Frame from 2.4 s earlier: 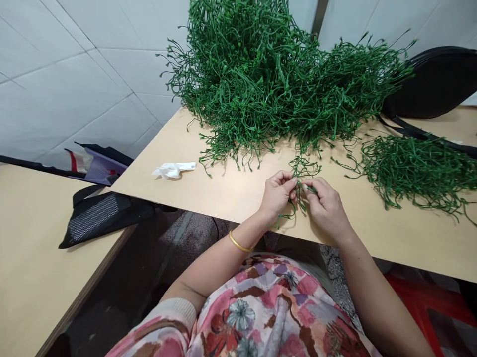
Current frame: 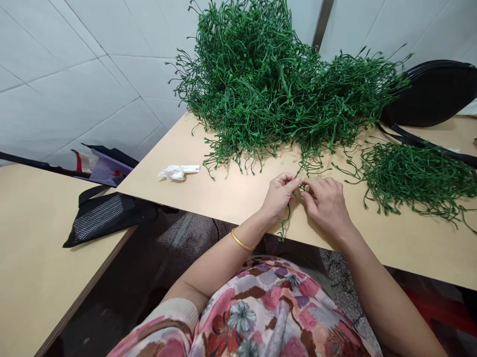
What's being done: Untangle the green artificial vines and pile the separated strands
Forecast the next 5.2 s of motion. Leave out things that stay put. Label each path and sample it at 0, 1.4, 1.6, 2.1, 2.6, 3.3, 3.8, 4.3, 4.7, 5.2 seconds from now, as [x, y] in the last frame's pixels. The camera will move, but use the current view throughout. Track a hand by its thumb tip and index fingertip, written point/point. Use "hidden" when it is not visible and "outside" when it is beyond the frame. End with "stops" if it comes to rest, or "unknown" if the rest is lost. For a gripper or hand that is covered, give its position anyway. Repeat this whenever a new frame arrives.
long green artificial vine: [297, 190] [296, 195] [295, 195] [295, 194] [296, 195] [296, 195] [297, 194] [298, 191] [296, 180] [299, 176]
left hand: [303, 177]/[296, 183] [304, 183]/[304, 186] [301, 179]/[300, 180] [301, 178]/[297, 184] [302, 181]/[299, 184] [309, 184]/[304, 187] [309, 183]/[300, 189] [309, 184]/[301, 190] [303, 178]/[304, 176] [312, 172]/[305, 175]
right hand: [303, 192]/[301, 187] [307, 189]/[300, 178] [322, 183]/[313, 176] [303, 190]/[298, 186] [309, 184]/[304, 189] [303, 190]/[295, 181] [299, 202]/[302, 212] [309, 193]/[307, 205] [307, 175]/[305, 178] [309, 166]/[309, 177]

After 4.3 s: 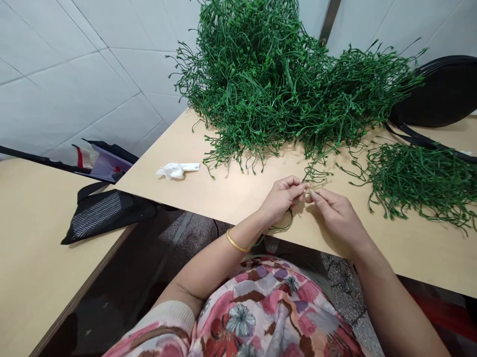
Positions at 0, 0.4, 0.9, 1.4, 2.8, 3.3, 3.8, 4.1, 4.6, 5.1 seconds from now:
long green artificial vine: [301, 193] [299, 181] [302, 177] [307, 176] [304, 191] [316, 196] [305, 197] [305, 194] [309, 197] [297, 192]
left hand: [313, 186]/[304, 192] [306, 179]/[307, 177] [316, 173]/[308, 177] [321, 184]/[317, 189] [326, 177]/[322, 192] [321, 167]/[312, 171] [314, 171]/[308, 173] [311, 169]/[304, 172] [312, 173]/[304, 174] [309, 173]/[304, 173]
right hand: [313, 196]/[310, 207] [311, 176]/[308, 179] [313, 167]/[312, 178] [318, 177]/[325, 195] unknown

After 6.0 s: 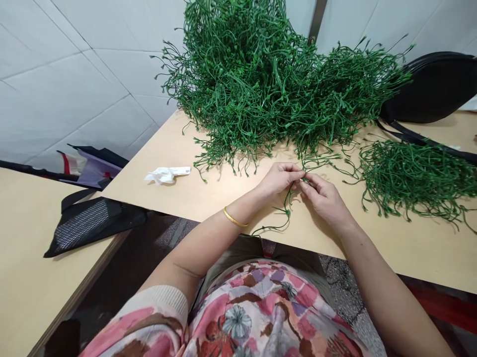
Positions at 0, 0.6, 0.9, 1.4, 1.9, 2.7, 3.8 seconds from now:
long green artificial vine: [294, 191] [281, 192] [279, 192] [282, 189] [279, 188] [281, 189] [285, 195]
left hand: [305, 175]/[302, 179] [298, 168]/[292, 170] [298, 169]/[294, 170] [298, 171]/[295, 172] [295, 166]/[292, 165] [299, 170]/[294, 168] [301, 170]/[295, 169]
right hand: [302, 184]/[295, 183] [354, 185]/[355, 192] [342, 177]/[333, 171] [304, 174]/[298, 164] [303, 172]/[299, 175] [303, 167]/[294, 168] [336, 147]/[331, 159]

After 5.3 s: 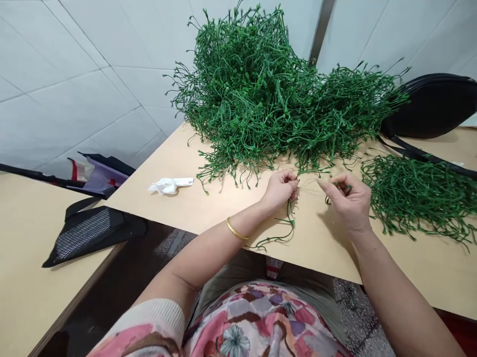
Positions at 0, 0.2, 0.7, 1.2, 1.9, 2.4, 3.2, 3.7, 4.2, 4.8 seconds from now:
long green artificial vine: [288, 213] [290, 215] [281, 222] [278, 222] [276, 226] [278, 223] [282, 219] [272, 206] stops
small bunch of green strands: [339, 190] [349, 187] [323, 189] [320, 188] [319, 194] [325, 192] [330, 188] hidden hidden hidden
left hand: [300, 183]/[296, 183] [301, 187]/[301, 185] [303, 188]/[303, 192] [305, 188]/[305, 186] [306, 196]/[304, 198] [308, 187]/[305, 191] [317, 184]/[311, 195] [288, 164]/[286, 171] [285, 164]/[285, 168] [290, 168]/[287, 169]
right hand: [320, 182]/[329, 192] [331, 176]/[344, 192] [312, 186]/[307, 187] [309, 188]/[306, 191] [308, 189]/[315, 201] [310, 180]/[310, 185] [313, 180]/[314, 194] unknown

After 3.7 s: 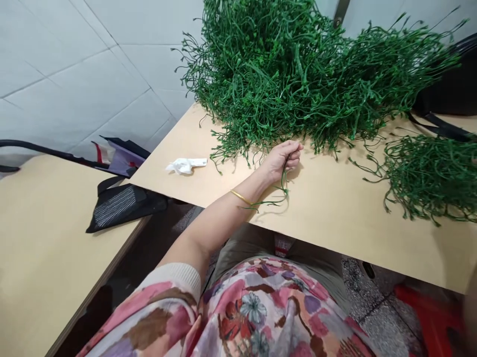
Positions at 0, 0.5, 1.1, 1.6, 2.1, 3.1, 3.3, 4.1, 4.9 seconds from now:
long green artificial vine: [283, 186] [284, 185] [286, 186] [357, 239] hidden hidden hidden hidden hidden
tangled green artificial vine sprig: hidden hidden hidden hidden hidden [335, 158] [322, 174] [320, 167] [312, 174]
left hand: [302, 143]/[300, 151] [299, 143]/[298, 148] [304, 148]/[301, 149] [307, 153]/[305, 152] [323, 133]/[327, 128] [321, 109]/[318, 101] [318, 112]/[314, 97] [322, 151]/[320, 157] [314, 162]/[307, 163]

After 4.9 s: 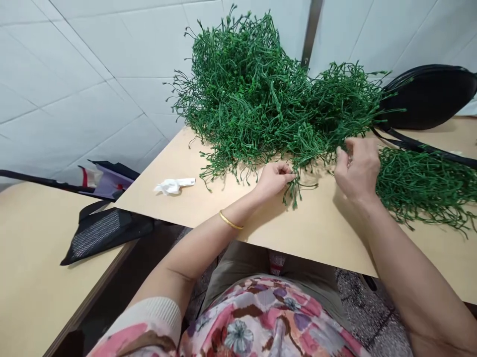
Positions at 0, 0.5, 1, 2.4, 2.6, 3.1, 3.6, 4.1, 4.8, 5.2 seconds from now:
tangled green artificial vine sprig: [295, 187] [304, 188] [311, 188] [306, 187] [305, 190] [306, 190] [302, 187] [299, 188] [299, 185] [309, 181]
left hand: [296, 176]/[289, 177] [305, 175]/[298, 173] [288, 164]/[286, 161] unknown
right hand: [334, 152]/[335, 149] [300, 175]/[302, 177] [304, 177]/[306, 172] [303, 174]/[304, 171] [302, 175]/[303, 170] [301, 175]/[302, 171] [304, 167]/[309, 173] [314, 165]/[315, 169] [306, 172]/[316, 178] [315, 164]/[317, 168]

